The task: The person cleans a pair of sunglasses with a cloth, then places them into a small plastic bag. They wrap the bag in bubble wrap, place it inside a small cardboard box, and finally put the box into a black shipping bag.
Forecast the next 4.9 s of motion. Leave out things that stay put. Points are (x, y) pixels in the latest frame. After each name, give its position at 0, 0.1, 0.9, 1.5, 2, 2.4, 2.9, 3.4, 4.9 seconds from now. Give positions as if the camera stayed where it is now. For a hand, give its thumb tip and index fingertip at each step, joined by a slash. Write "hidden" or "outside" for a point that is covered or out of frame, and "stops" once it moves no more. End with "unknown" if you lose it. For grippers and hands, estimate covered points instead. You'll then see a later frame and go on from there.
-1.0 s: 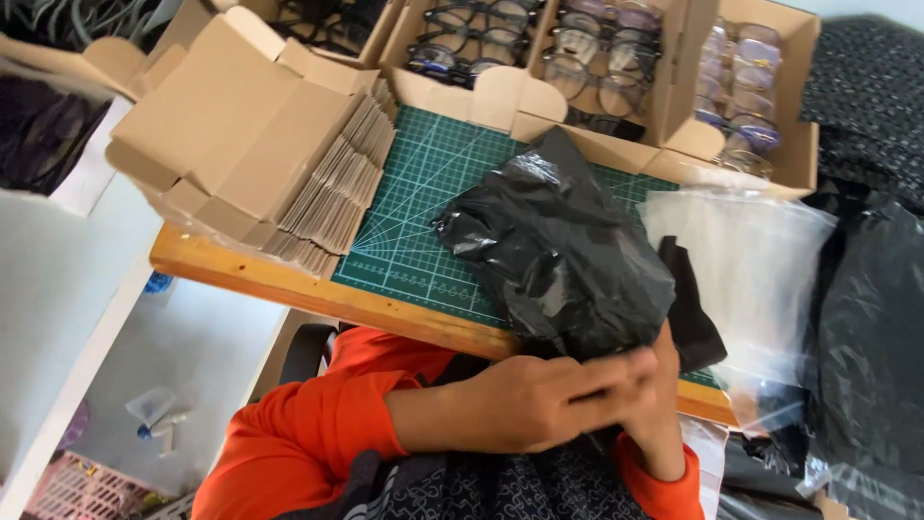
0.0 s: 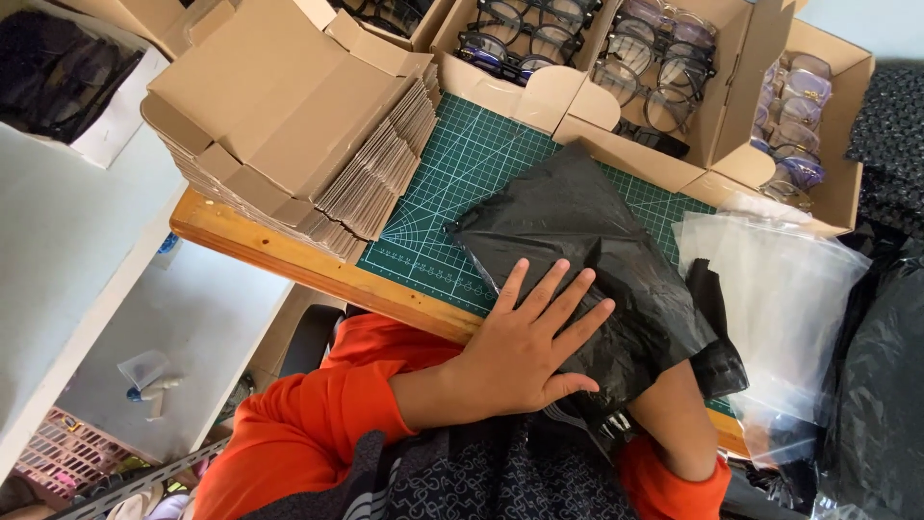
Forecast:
black plastic shipping bag: (585, 274) (590, 278) (579, 294) (601, 289) (580, 298) (567, 305) (570, 291) (582, 284) (619, 342)
left hand: (599, 391)/(613, 304) (600, 393)/(620, 310) (539, 326)/(530, 252) (545, 333)/(555, 244) (468, 362)/(515, 280) (476, 371)/(498, 297) (496, 272)/(487, 244) (497, 253)/(530, 234) (547, 358)/(569, 268)
right hand: (566, 328)/(581, 306) (551, 328)/(570, 303) (663, 339)/(685, 297) (521, 374)/(556, 291) (549, 396)/(578, 307) (572, 395)/(588, 323) (632, 347)/(632, 342) (671, 307)/(658, 317) (646, 369)/(653, 348)

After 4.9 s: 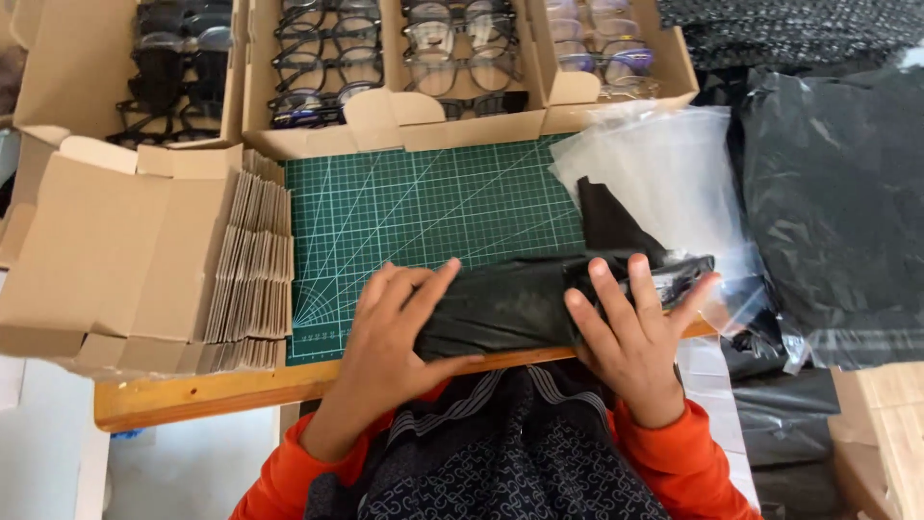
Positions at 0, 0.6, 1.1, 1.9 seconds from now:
black plastic shipping bag: (537, 303) (617, 316) (814, 414) (789, 433)
left hand: (483, 354)/(455, 266) (600, 362)/(569, 273) (611, 439)/(644, 353) (627, 391)/(661, 355)
right hand: (581, 310)/(568, 293) (666, 368)/(735, 317) (824, 466)/(835, 478) (806, 443)/(793, 468)

